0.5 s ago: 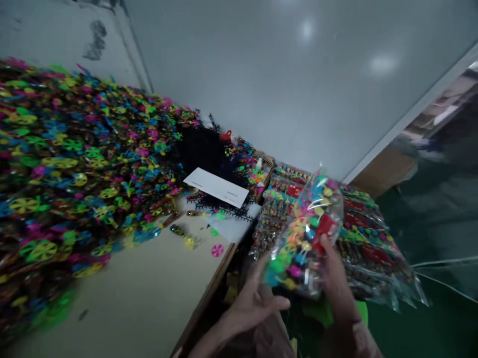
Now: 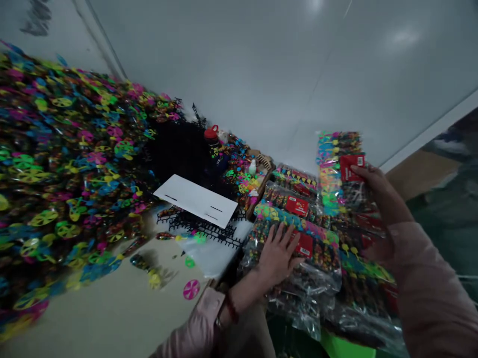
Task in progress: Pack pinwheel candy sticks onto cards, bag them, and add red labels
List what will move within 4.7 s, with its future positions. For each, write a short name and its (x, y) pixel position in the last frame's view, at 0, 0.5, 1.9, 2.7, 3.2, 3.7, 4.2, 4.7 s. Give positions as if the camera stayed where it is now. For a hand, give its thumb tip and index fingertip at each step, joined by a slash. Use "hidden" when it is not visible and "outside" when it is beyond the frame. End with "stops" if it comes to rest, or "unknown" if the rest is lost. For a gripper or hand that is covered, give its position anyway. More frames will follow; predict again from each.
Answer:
red label: (353, 167) (315, 177) hidden hidden hidden hidden hidden hidden
clear bag of pinwheel candies: (341, 173) (308, 176) hidden hidden hidden hidden hidden hidden
white slotted card: (196, 200) (196, 200) (196, 200) (196, 200) (196, 200) (182, 203) outside outside
left hand: (305, 262)/(302, 235) (299, 168)/(286, 161) (195, 338)/(213, 302) outside unknown
right hand: (355, 165)/(347, 171) (314, 175)/(309, 179) unknown

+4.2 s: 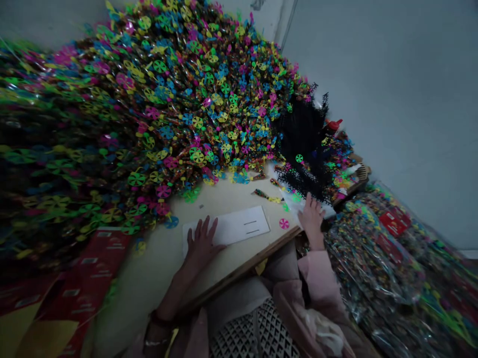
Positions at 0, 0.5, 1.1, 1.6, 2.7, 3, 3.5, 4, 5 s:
white slotted card: (226, 229) (216, 232) (196, 246) (200, 241) stops
black plastic holder strip: hidden hidden (313, 167) (237, 203) (204, 235) (196, 241) stops
loose green and pink pinwheel top: hidden hidden (308, 140) (244, 225) (240, 234) (237, 232) (330, 174) hidden hidden
left hand: (223, 240)/(217, 221) (205, 255)/(192, 237) (222, 242)/(218, 223) (240, 237)/(239, 249) (201, 242)/(203, 235) (200, 240)/(202, 238) stops
right hand: (298, 209)/(303, 197) (299, 208)/(305, 202) (313, 157)/(310, 152) (258, 216)/(246, 203) (241, 240)/(241, 228) (236, 234)/(236, 231) (329, 173)/(330, 169) (290, 199)/(292, 190) (299, 179)/(304, 166)

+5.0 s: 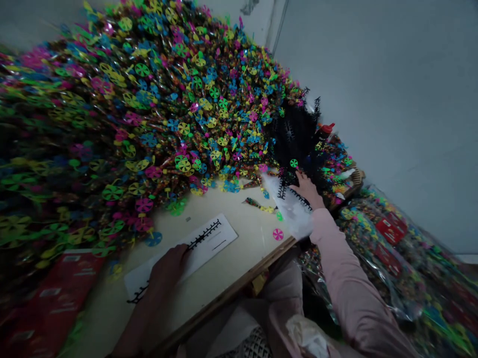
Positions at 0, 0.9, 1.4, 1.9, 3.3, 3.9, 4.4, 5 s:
black plastic holder strip: (179, 257) (179, 257) hidden hidden (181, 261) (179, 267) (173, 266) (173, 266)
bunch of black plastic strips: (295, 144) (309, 143) (302, 125) (296, 140) stops
green pinwheel candy stick: hidden hidden (284, 137) (282, 147) (237, 246) (221, 223) (196, 260) (218, 264)
right hand: (293, 186)/(298, 172) (329, 130)/(329, 121) (312, 82)/(321, 69) (286, 139)/(284, 136) (235, 247)/(243, 238) (225, 235)/(225, 220) (208, 274)/(209, 248) (235, 286)/(233, 292)

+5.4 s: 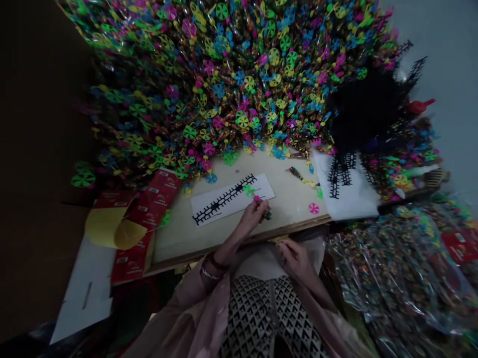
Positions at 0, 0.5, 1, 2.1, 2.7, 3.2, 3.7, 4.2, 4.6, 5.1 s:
black plastic holder strip: (225, 199) (225, 199) (225, 199) (225, 199) (227, 200) (226, 206) (228, 202) (228, 210) (219, 209) (226, 204)
green pinwheel candy stick: (261, 204) (253, 202) (257, 210) (237, 202) (232, 194) (232, 193) (239, 192) (258, 205) (255, 212) (255, 212)
yellow pinwheel candy stick: (298, 174) (291, 165) (270, 208) (251, 210) (264, 194) (264, 189) (264, 182) (265, 189) (277, 179) (259, 186)
left hand: (268, 202)/(268, 211) (263, 201)/(264, 205) (269, 199)/(268, 209) (249, 200)/(249, 202) (233, 201)/(228, 199) (232, 203)/(230, 200) (242, 200)/(238, 192) (231, 212)/(225, 206) (222, 207)/(227, 202) (227, 202)/(234, 205)
right hand: (281, 249)/(276, 252) (291, 168)/(285, 164) (284, 216)/(276, 210) (268, 229)/(270, 222) (265, 199)/(264, 195) unknown

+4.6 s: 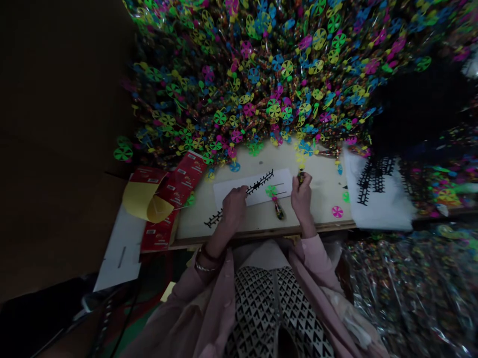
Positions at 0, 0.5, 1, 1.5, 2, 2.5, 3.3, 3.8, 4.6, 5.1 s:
black plastic holder strip: (241, 198) (248, 194) (250, 193) (249, 194) (249, 195) (250, 193) stops
green pinwheel candy stick: (277, 205) (277, 205) (277, 205) (277, 205) (285, 187) (277, 188) stops
yellow pinwheel candy stick: (301, 175) (280, 180) (286, 181) (283, 183) hidden hidden hidden (285, 187) stops
green pinwheel candy stick: hidden hidden hidden hidden hidden hidden hidden hidden (318, 170) (262, 188)
right hand: (292, 179)/(295, 173) (279, 182)/(279, 171) (286, 182)/(283, 173) (282, 188)/(283, 176) (285, 195)/(286, 185) (276, 198)/(275, 186) (266, 188)/(265, 180) (303, 152)/(297, 145) (321, 177)/(319, 170) (260, 199)/(259, 184)

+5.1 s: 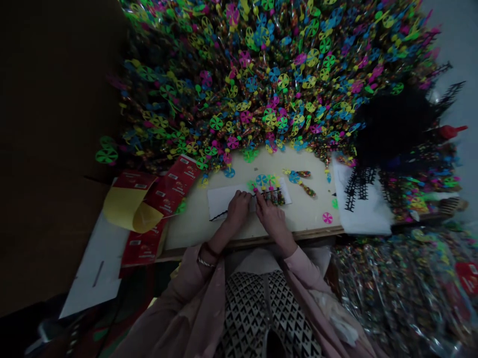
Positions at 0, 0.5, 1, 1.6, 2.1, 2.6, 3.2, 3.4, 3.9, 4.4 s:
black plastic holder strip: (247, 198) (248, 197) (254, 199) (257, 193) (257, 194) (255, 195) (250, 193) (249, 194) (250, 193) (256, 192)
green pinwheel candy stick: (275, 196) (276, 196) (283, 194) (286, 190) (287, 188) (285, 187) (283, 186) (282, 187) (284, 188) (286, 185)
yellow pinwheel candy stick: (280, 195) (281, 195) (288, 193) (292, 188) (292, 187) (290, 185) (289, 184) (288, 185) (290, 186) (291, 184)
blue pinwheel candy stick: (268, 197) (268, 198) (277, 195) (279, 191) (280, 189) (276, 191) (276, 189) (276, 190) (278, 191) (279, 188)
green pinwheel candy stick: (258, 195) (260, 199) (269, 193) (272, 193) (274, 191) (271, 194) (268, 192) (268, 193) (270, 193) (273, 189)
blue pinwheel candy stick with yellow cap: (306, 189) (311, 190) (260, 198) (266, 194) (267, 191) (266, 195) (262, 196) (262, 196) (263, 195) (267, 191)
pinwheel candy stick with blue cap: (302, 174) (302, 174) (302, 174) (301, 171) (258, 193) (258, 196) (256, 199) (257, 199) (256, 198) (259, 194)
pink pinwheel candy stick: hidden hidden hidden hidden hidden hidden hidden hidden (316, 168) (256, 195)
left hand: (248, 201)/(251, 201) (249, 199)/(248, 201) (249, 200)/(247, 201) (249, 197)/(248, 200) (249, 197)/(250, 196) (247, 201)/(260, 188) (241, 199)/(245, 189) (242, 198)/(241, 186) (234, 200)/(234, 202) (240, 199)/(241, 201)
right hand: (256, 206)/(255, 191) (305, 191)/(308, 185) (263, 209)/(256, 195) (307, 173)/(307, 167) (261, 201)/(263, 202) (275, 180)/(276, 188) (292, 172)/(288, 162) (307, 185)/(300, 171) (317, 172)/(315, 163) (256, 203)/(263, 200)

